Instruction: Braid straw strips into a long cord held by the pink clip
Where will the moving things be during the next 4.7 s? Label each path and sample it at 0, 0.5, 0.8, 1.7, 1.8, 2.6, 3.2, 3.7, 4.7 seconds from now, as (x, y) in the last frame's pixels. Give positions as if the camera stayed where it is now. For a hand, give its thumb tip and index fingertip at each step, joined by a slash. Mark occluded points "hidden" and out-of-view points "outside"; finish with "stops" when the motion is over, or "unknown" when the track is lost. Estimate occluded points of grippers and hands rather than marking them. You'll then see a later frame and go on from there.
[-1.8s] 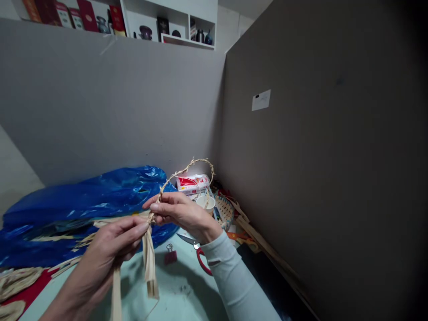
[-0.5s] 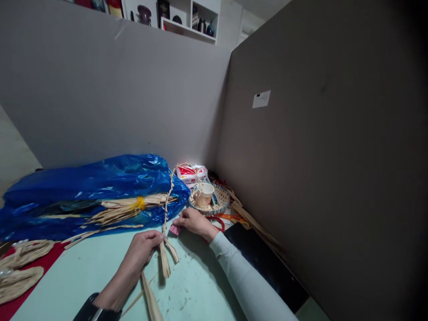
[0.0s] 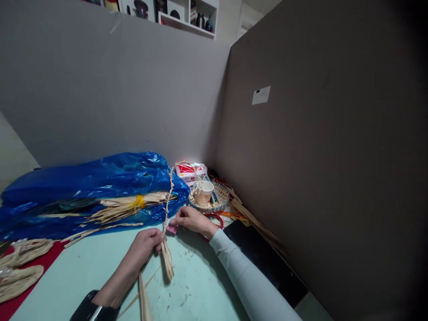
wide straw strip: hidden hidden hidden hidden hidden hidden (237, 200) (234, 199) (183, 261)
left hand: (170, 234)/(159, 246) (167, 236)/(168, 239) (167, 235)/(168, 238) (171, 236)/(170, 242) (171, 236)/(170, 242) (178, 236)/(172, 246) (177, 241)/(171, 240) (177, 241)/(175, 241) (182, 242)/(179, 245)
right hand: (169, 224)/(175, 225) (165, 226)/(171, 227) (165, 223)/(171, 225) (166, 223)/(172, 219) (166, 222)/(172, 221) (177, 233)/(180, 225) (245, 214)/(238, 215) (239, 203)/(235, 201) (180, 246)/(180, 236)

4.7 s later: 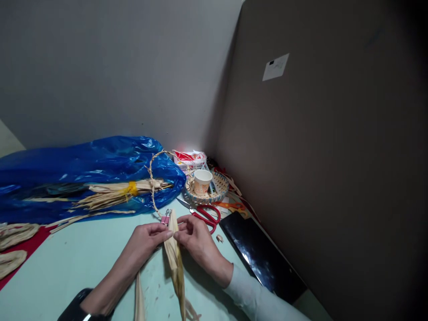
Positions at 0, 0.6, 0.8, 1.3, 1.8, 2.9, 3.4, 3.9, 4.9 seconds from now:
wide straw strip: (175, 252) (174, 256) (173, 256) (190, 255) (169, 258) (215, 267) (190, 278) (184, 288) (193, 294)
left hand: (175, 233)/(172, 235) (174, 238)/(170, 238) (174, 239)/(171, 239) (174, 238)/(171, 240) (174, 232)/(166, 238) (172, 230)/(168, 227) (169, 229)/(165, 232) unknown
right hand: (173, 237)/(173, 226) (173, 239)/(176, 224) (176, 240)/(176, 224) (181, 231)/(180, 213) (198, 240)/(190, 240) (192, 227)/(192, 233) (174, 241)/(176, 246) (173, 239)/(175, 246) (180, 240)/(177, 240)

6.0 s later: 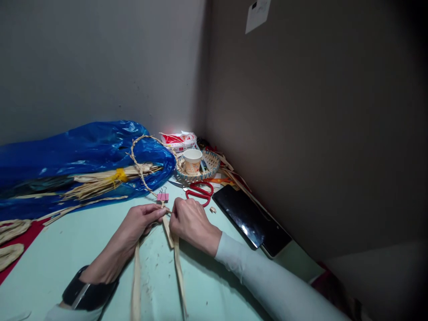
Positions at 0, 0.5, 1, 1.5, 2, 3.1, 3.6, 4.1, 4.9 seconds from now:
left hand: (170, 211)/(166, 214) (165, 208)/(161, 218) (162, 214)/(160, 219) (160, 214)/(158, 218) (164, 212)/(161, 213) (155, 216)/(159, 226) (166, 209)/(160, 220) (163, 215)/(164, 220) (163, 217)/(158, 213)
right hand: (177, 214)/(176, 214) (170, 213)/(170, 214) (154, 232)/(154, 227) (158, 211)/(158, 219) (159, 212)/(157, 220) (162, 213)/(165, 217) (166, 215)/(161, 221) (166, 218)/(166, 221) (160, 215)/(159, 223)

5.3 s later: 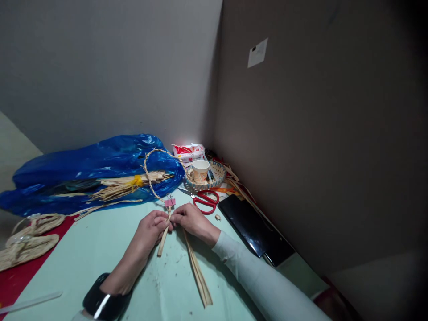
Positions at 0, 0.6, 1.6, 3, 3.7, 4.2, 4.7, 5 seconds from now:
thin straw strip: hidden hidden (165, 275) (165, 275) (165, 275) (187, 268) (191, 261) (192, 259)
left hand: (173, 220)/(169, 219) (167, 224)/(171, 231) (181, 218)/(175, 225) (175, 223)/(166, 231) (168, 223)/(157, 230) (170, 223)/(159, 231) (170, 222)/(164, 231) (170, 222)/(164, 231)
right hand: (172, 219)/(170, 228) (175, 222)/(175, 232) (173, 219)/(169, 226) (172, 239)/(169, 237) (187, 241)/(184, 246) (197, 236)/(195, 240) (166, 221)/(165, 216) (168, 221)/(171, 230)

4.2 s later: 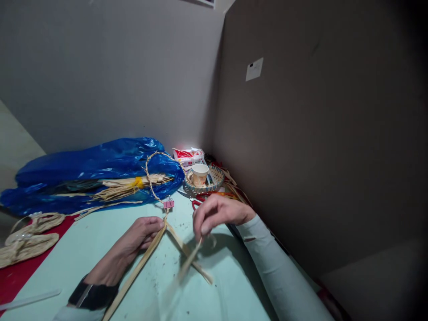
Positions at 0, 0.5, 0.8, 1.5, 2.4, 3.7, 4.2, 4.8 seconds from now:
thin straw strip: (187, 264) (190, 261) (191, 260) (183, 261) (199, 254) hidden hidden hidden
wide straw strip: hidden hidden hidden hidden hidden (229, 178) (235, 204) (192, 236)
left hand: (171, 223)/(160, 231) (170, 222)/(164, 232) (171, 223)/(164, 232) (167, 230)/(172, 229) (179, 220)/(174, 225) (175, 221)/(170, 234) (175, 220)/(171, 233) (174, 222)/(170, 219)
right hand: (197, 234)/(195, 239) (166, 222)/(166, 218) (168, 222)/(170, 231) (172, 221)/(169, 227) (172, 222)/(171, 227) (231, 191)/(228, 193) (227, 182)/(228, 192) (186, 211)/(193, 211)

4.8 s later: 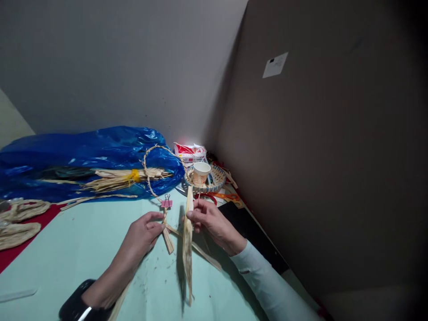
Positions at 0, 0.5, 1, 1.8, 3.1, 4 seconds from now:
wide straw strip: (188, 241) (176, 245) (175, 245) (174, 248) (169, 252) (199, 214)
left hand: (170, 223)/(165, 219) (171, 225)/(172, 223) (174, 228)/(170, 230) (173, 228)/(171, 231) (174, 229)/(172, 232) (166, 219)/(160, 215)
right hand: (184, 214)/(191, 213) (175, 220)/(180, 223) (171, 222)/(170, 229) (174, 230)/(175, 230) (177, 215)/(178, 213) (195, 214)/(185, 219)

